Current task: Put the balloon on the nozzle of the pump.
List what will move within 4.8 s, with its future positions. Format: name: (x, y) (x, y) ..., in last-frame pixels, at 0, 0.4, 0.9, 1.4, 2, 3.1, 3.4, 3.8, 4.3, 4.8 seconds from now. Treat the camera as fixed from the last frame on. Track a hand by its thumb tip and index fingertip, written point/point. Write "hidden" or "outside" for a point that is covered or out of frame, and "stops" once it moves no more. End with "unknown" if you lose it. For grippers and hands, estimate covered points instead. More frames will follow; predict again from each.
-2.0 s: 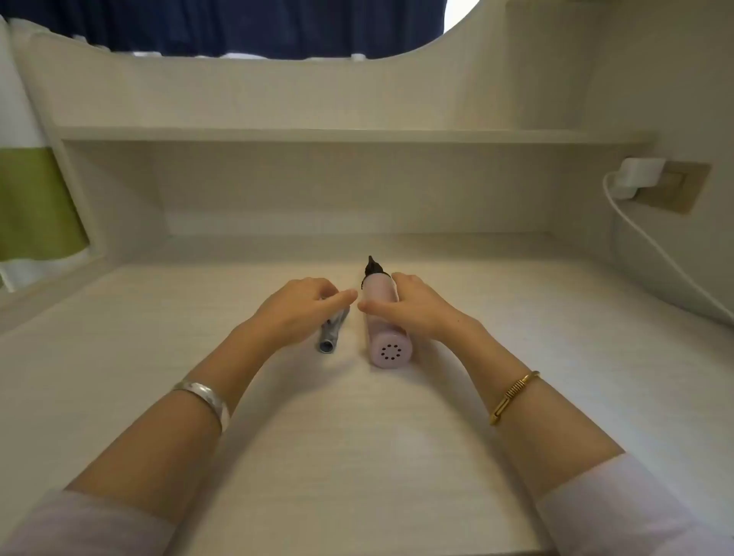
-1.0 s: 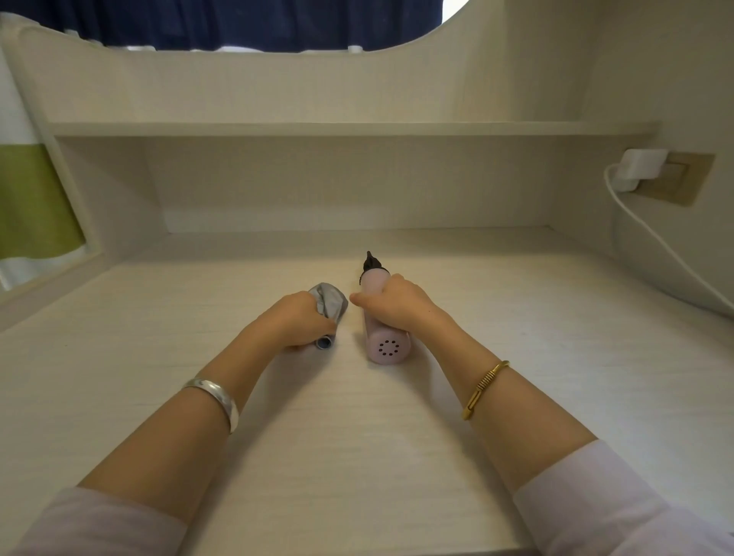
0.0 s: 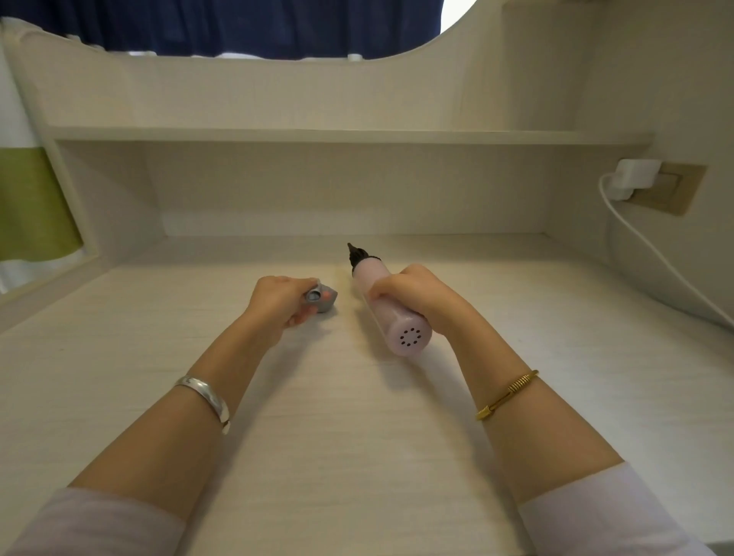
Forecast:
silver balloon: (322, 299) (281, 303) (259, 296) (251, 255) (261, 260) (258, 260) (260, 260) (267, 257) (270, 262) (241, 283)
left hand: (317, 282)/(319, 290) (270, 248)/(278, 256) (236, 238)/(247, 248) (240, 241)/(243, 254) (250, 244)/(251, 260) (275, 246)/(282, 264) (280, 248)/(287, 265) (287, 253)/(292, 259) (264, 247)/(285, 255) (274, 270)/(277, 266)
right hand: (370, 292)/(387, 296) (369, 295)/(376, 298) (381, 319)/(368, 304) (386, 326)/(369, 314) (382, 326)/(369, 316) (380, 323)/(372, 318) (378, 331)/(371, 308) (380, 335)/(364, 289) (385, 332)/(362, 290) (387, 310)/(363, 272)

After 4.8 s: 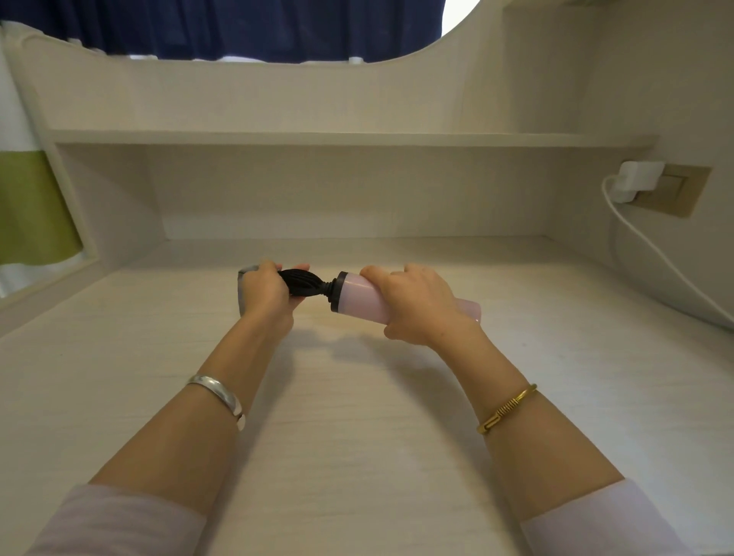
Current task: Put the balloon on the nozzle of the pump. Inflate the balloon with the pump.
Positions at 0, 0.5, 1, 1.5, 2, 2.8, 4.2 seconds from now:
silver balloon: (242, 287) (230, 301) (239, 300) (234, 301) (228, 307) (229, 299) (224, 303)
left hand: (276, 273)/(278, 269) (260, 266)/(269, 266) (264, 264)/(273, 265) (265, 263)/(272, 261) (267, 271)/(272, 266) (258, 263)/(274, 263) (248, 264)/(276, 262)
right hand: (390, 314)/(365, 275) (387, 309)/(355, 270) (392, 305)/(359, 268) (391, 306)/(358, 268) (385, 309)/(354, 272) (392, 301)/(358, 265) (386, 314)/(380, 285)

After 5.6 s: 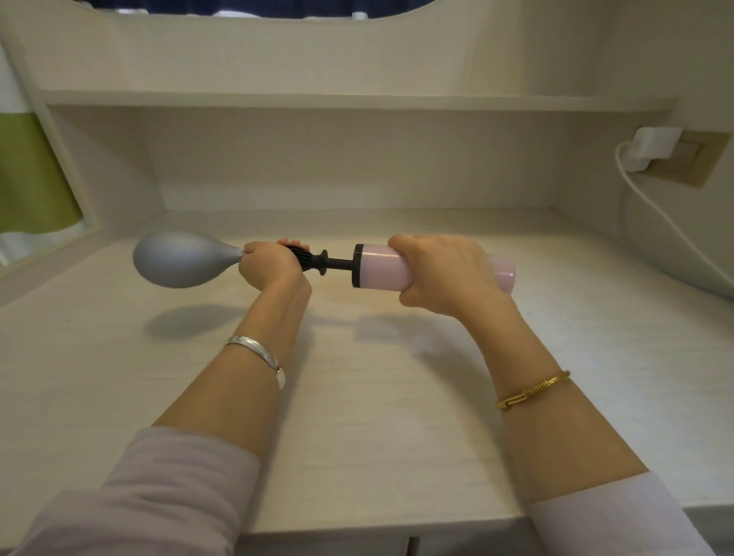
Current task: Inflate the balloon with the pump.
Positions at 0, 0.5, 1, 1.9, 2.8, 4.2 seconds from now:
silver balloon: (181, 259) (163, 255) (144, 251) (180, 235) (148, 223) (127, 203)
pink hand pump with black nozzle: (401, 268) (387, 272) (410, 257) (399, 247) (423, 247) (424, 241)
right hand: (410, 285)/(399, 257) (398, 284)/(385, 258) (421, 266)/(409, 243) (418, 253)/(402, 230) (433, 252)/(419, 228) (433, 250)/(422, 224)

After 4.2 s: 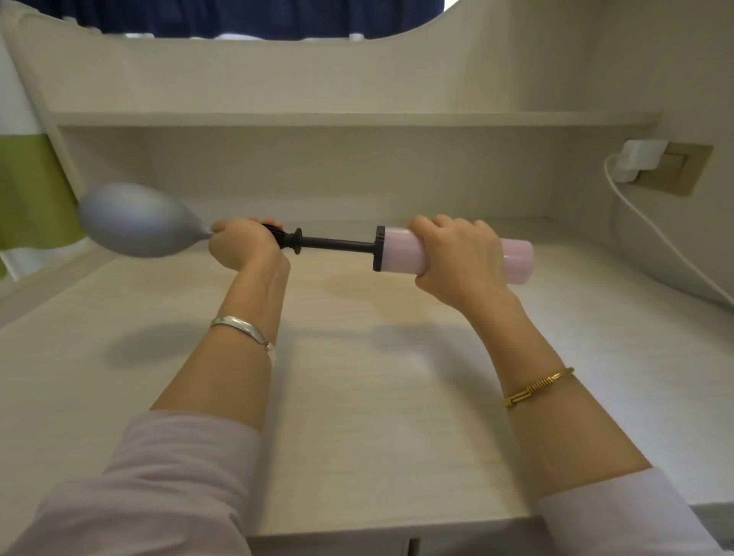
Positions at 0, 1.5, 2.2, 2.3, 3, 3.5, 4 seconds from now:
silver balloon: (138, 220) (173, 269) (181, 269) (190, 270) (194, 284) (181, 270) (139, 271)
pink hand pump with black nozzle: (421, 252) (407, 264) (392, 269) (394, 270) (402, 268) (405, 262) (428, 260)
left hand: (224, 230)/(247, 222) (243, 249)/(276, 244) (252, 249)/(281, 243) (260, 248)/(289, 243) (261, 253)/(289, 247) (257, 250)/(289, 244) (220, 251)/(246, 246)
right hand: (429, 261)/(419, 237) (419, 272)/(403, 248) (401, 277)/(388, 252) (405, 281)/(391, 255) (413, 278)/(395, 251) (416, 269)/(400, 245) (436, 268)/(420, 242)

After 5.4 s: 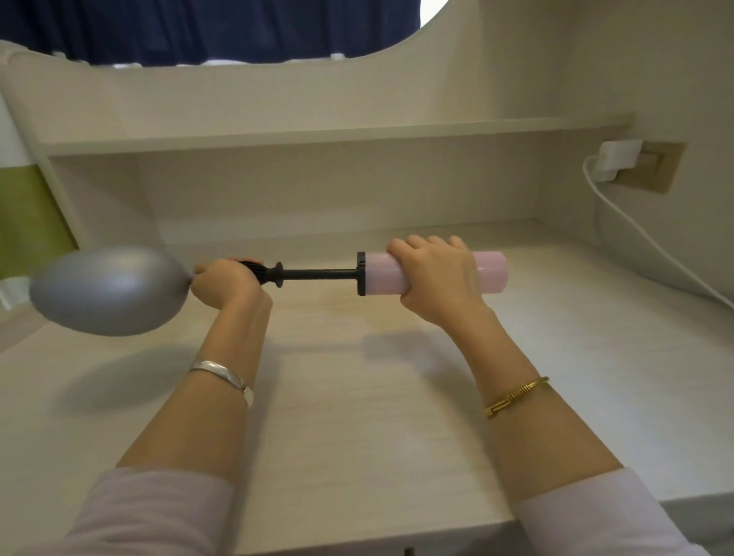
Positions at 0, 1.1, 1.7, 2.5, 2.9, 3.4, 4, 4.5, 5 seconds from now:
silver balloon: (110, 290) (146, 273) (155, 280) (147, 289) (156, 323) (101, 279) (122, 283) (146, 272) (93, 264)
pink hand pump with black nozzle: (403, 273) (420, 268) (392, 275) (418, 267) (404, 271) (430, 261) (434, 258) (389, 271) (428, 252)
left hand: (208, 265)/(225, 258) (227, 256)/(254, 250) (245, 263)/(273, 257) (236, 259)/(261, 255) (239, 285)/(257, 273) (198, 265)/(224, 257) (218, 256)/(242, 248) (245, 261)/(272, 256) (208, 258)/(228, 251)
right hand: (411, 278)/(395, 256) (429, 280)/(414, 253) (406, 282)/(386, 257) (429, 273)/(409, 246) (420, 271)/(396, 250) (442, 267)/(424, 242) (445, 264)/(427, 238) (404, 272)/(382, 252) (434, 256)/(416, 233)

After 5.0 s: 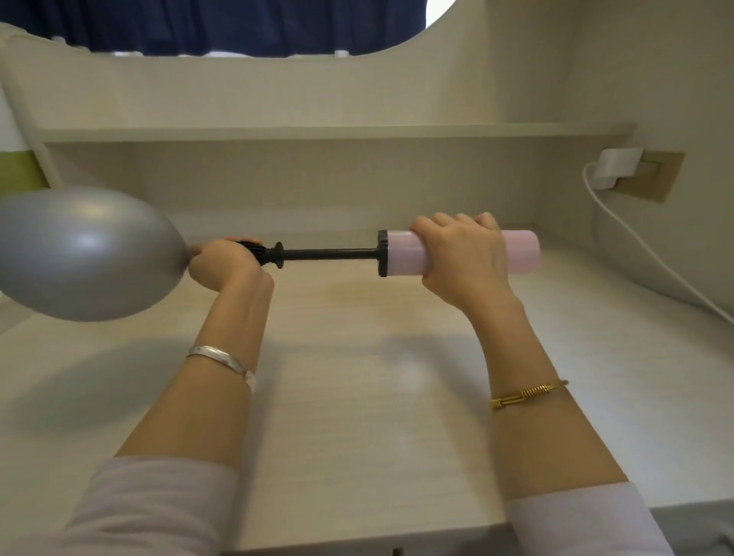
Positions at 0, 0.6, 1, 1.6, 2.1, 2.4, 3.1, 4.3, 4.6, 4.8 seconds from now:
silver balloon: (87, 253) (95, 275) (146, 273) (118, 281) (75, 245) (144, 294) (93, 296) (78, 261) (96, 316) (123, 288)
pink hand pump with black nozzle: (427, 252) (429, 256) (383, 272) (389, 271) (424, 267) (388, 279) (399, 279) (432, 262) (410, 270) (381, 278)
left hand: (205, 251)/(225, 244) (199, 251)/(221, 243) (252, 260)/(282, 254) (231, 254)/(258, 248) (186, 247)/(212, 243) (248, 269)/(274, 263) (211, 269)/(238, 265) (196, 245)/(216, 240) (205, 270)/(230, 263) (239, 273)/(263, 266)
right hand: (433, 256)/(416, 233) (439, 262)/(423, 238) (397, 277)/(378, 254) (402, 275)/(383, 252) (435, 275)/(417, 251) (403, 282)/(381, 261) (410, 283)/(387, 261) (445, 273)/(422, 244) (422, 274)/(400, 253) (399, 282)/(373, 260)

